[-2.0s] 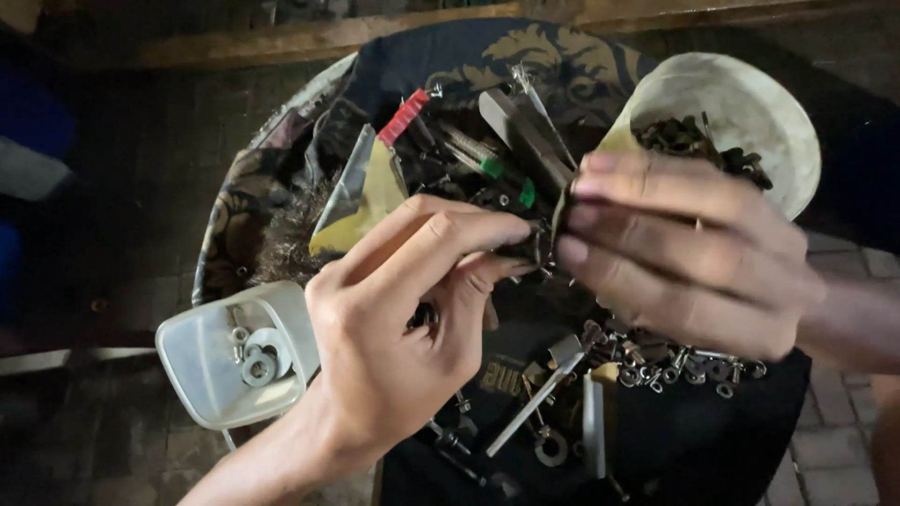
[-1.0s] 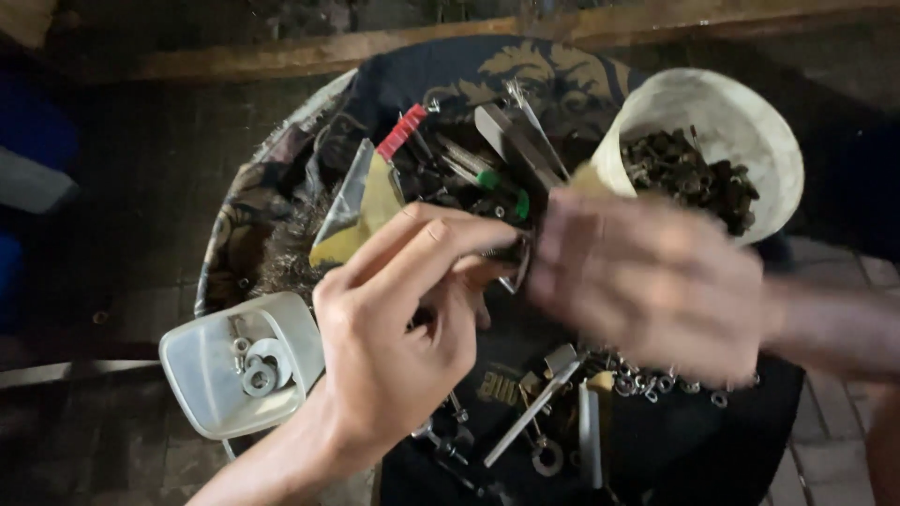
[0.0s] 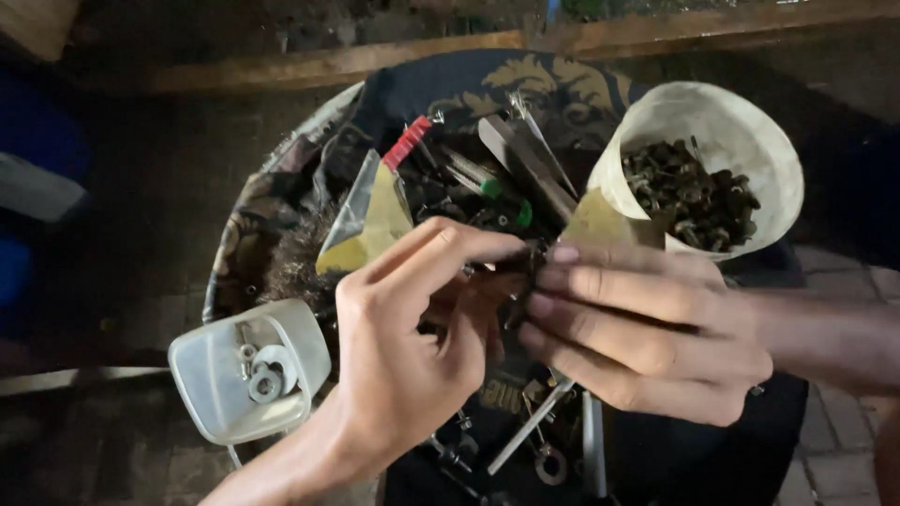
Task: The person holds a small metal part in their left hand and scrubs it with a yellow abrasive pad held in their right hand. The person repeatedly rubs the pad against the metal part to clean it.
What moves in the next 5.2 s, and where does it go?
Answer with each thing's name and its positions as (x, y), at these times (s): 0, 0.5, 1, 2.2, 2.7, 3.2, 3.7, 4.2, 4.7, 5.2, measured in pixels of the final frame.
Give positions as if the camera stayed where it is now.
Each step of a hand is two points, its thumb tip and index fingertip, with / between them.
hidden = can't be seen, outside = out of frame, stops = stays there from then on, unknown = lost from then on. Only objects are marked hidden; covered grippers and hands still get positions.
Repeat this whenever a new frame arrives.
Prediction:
yellow abrasive pad: (598, 232) (599, 226) (613, 199) (612, 199) (596, 218) (604, 250) (602, 236) (596, 210) (584, 198) (591, 175)
metal flange bolt: (529, 266) (529, 264) (536, 272) (540, 271) (539, 273) (542, 282) (539, 275) (535, 273) (533, 267) (525, 258)
left hand: (460, 283)/(519, 251) (487, 274)/(524, 260) (524, 278)/(539, 280) (523, 268)/(540, 309) (519, 271)/(549, 273) (499, 277)/(539, 257) (481, 264)/(530, 253) (477, 270)/(529, 254) (467, 259)/(522, 248) (456, 260)/(516, 241)
right hand: (529, 275)/(538, 306) (534, 295)/(544, 313) (541, 266)/(550, 313) (551, 277)/(556, 305) (537, 297)/(550, 320) (536, 309)/(548, 332) (548, 302)/(546, 329) (536, 300)/(555, 327) (540, 281)/(559, 303) (539, 264)/(560, 278)

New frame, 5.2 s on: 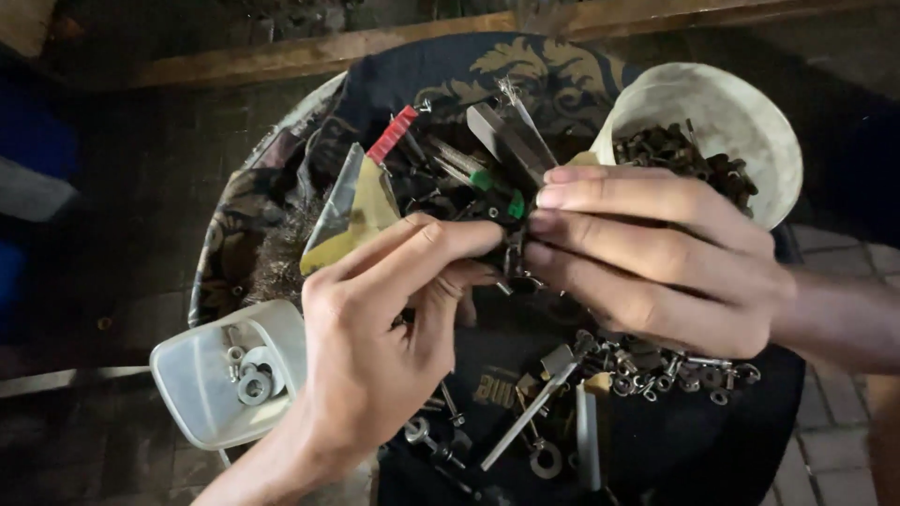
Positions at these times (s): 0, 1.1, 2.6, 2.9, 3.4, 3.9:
yellow abrasive pad: (579, 166) (489, 255) (478, 210) (492, 191) stops
metal flange bolt: (510, 256) hidden (570, 291) (518, 249) hidden hidden
left hand: (438, 259)/(500, 239) (449, 286)/(443, 308) (551, 278)/(570, 273) (504, 248)/(497, 244) (538, 293)/(562, 271) (525, 280)/(567, 259)
right hand: (527, 260)/(548, 276) (505, 212)/(491, 225) (496, 225)/(501, 207) (510, 194)/(501, 193) (493, 187)/(492, 179) (490, 193)/(492, 184)

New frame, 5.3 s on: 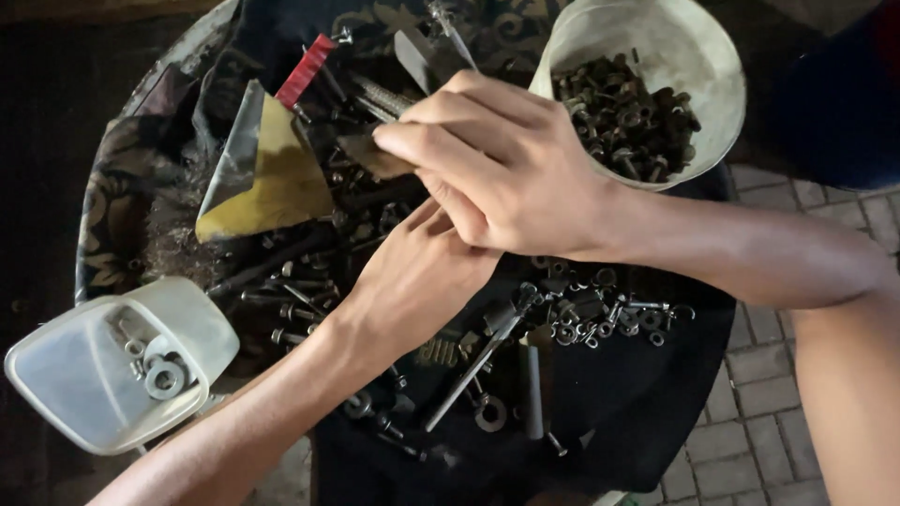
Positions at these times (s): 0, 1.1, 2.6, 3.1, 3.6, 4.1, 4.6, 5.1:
yellow abrasive pad: (377, 152) (386, 113) (469, 219) (452, 231) (444, 218) (447, 207) (453, 193) (451, 193)
small round-headed metal screw: hidden (465, 230) (396, 194) (391, 190) (390, 203) hidden hidden hidden
left hand: (459, 252)/(492, 237) (448, 243)/(473, 213) (364, 188)/(378, 180) (363, 189)/(372, 182) (360, 192)/(376, 195) (369, 202)/(380, 206) (361, 203)/(381, 211) (378, 198)/(392, 208)
right hand: (418, 133)/(390, 136) (416, 105)/(407, 110) (440, 268)/(450, 248) (444, 249)/(431, 242) (429, 241)/(435, 233) (432, 267)/(442, 256) (452, 268)/(459, 248) (450, 251)/(458, 240)

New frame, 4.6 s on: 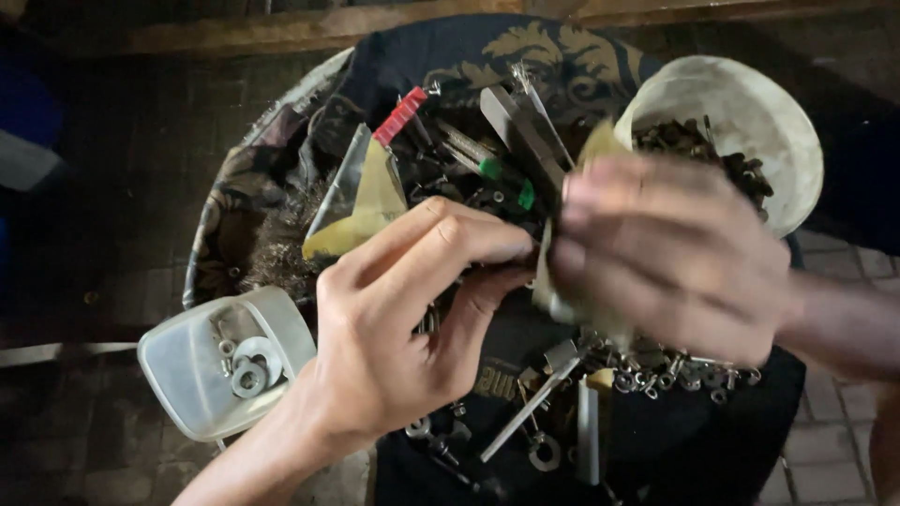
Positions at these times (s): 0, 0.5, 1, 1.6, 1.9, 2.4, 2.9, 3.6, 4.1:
yellow abrasive pad: (560, 242) (559, 242) (568, 255) (556, 275) (556, 257) (560, 256) (558, 252) (561, 249) (554, 254)
right hand: (549, 307)/(564, 291) (549, 292)/(565, 283) (559, 262)/(580, 267) (544, 333)/(560, 310) (530, 309)/(554, 309) (546, 290)/(562, 294) (545, 276)/(564, 281) (544, 280)/(562, 286) (538, 271)/(554, 274)

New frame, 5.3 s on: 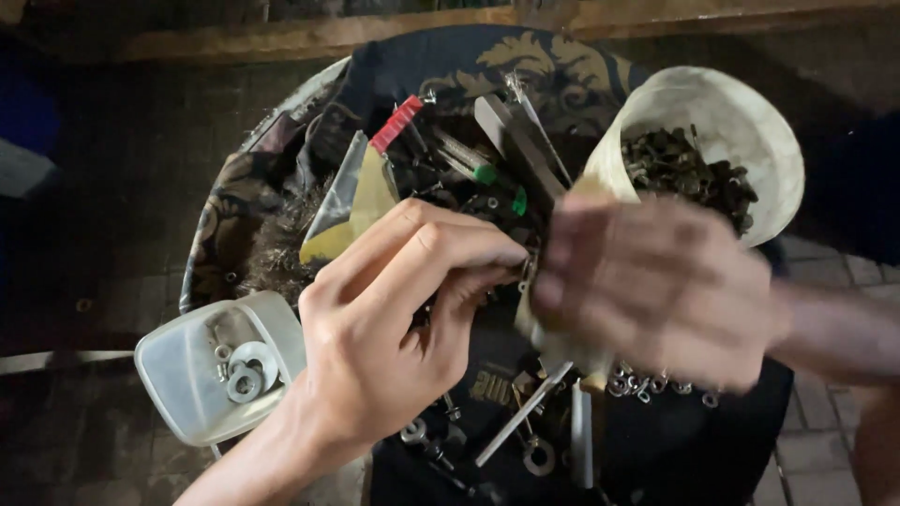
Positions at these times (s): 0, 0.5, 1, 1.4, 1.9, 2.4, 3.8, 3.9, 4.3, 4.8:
yellow abrasive pad: (548, 281) (552, 288) (550, 287) (547, 268) (553, 284) (543, 285) (541, 295) (545, 261) (539, 272) (544, 270)
right hand: (538, 286)/(549, 279) (553, 289)/(557, 309) (541, 300)/(557, 314) (522, 269)/(541, 272) (537, 296)/(550, 299) (543, 261)/(557, 281) (537, 307)/(550, 309) (538, 284)/(554, 294) (530, 276)/(547, 280) (531, 295)/(543, 288)

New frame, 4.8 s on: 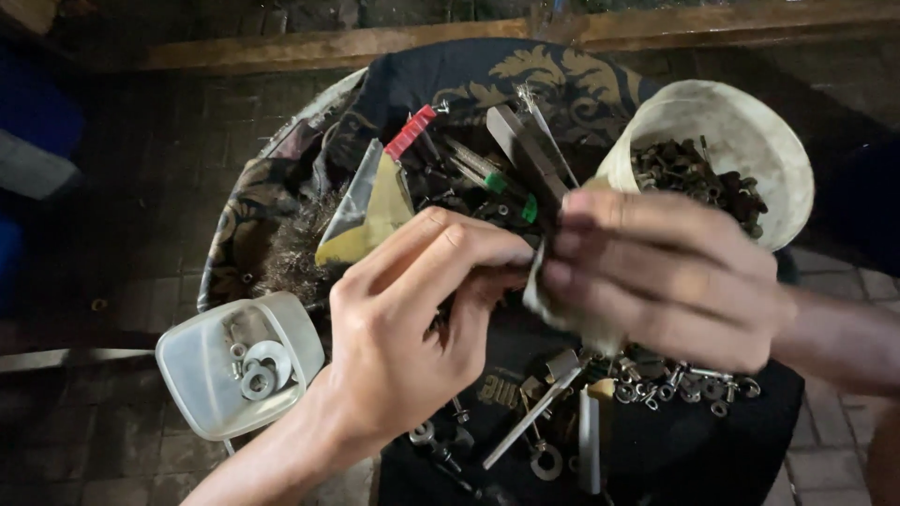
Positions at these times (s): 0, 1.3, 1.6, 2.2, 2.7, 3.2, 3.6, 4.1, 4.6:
yellow abrasive pad: (554, 274) (551, 292) (555, 310) (562, 286) (555, 309) (559, 313) (612, 261) (559, 205) (573, 185)
left hand: (494, 248)/(526, 258) (497, 254)/(531, 270) (495, 289)/(541, 277) (507, 283)/(544, 275) (504, 276)/(533, 273) (505, 279)/(543, 275) (519, 256)/(524, 260) (516, 249)/(524, 254) (517, 254)/(527, 252)
right hand: (541, 297)/(553, 291) (537, 293)/(556, 299) (551, 294)/(558, 312) (554, 266)/(566, 285) (538, 299)/(559, 310) (563, 282)/(559, 289) (576, 235)/(574, 221) (579, 256)/(554, 255) (563, 302)/(560, 280)

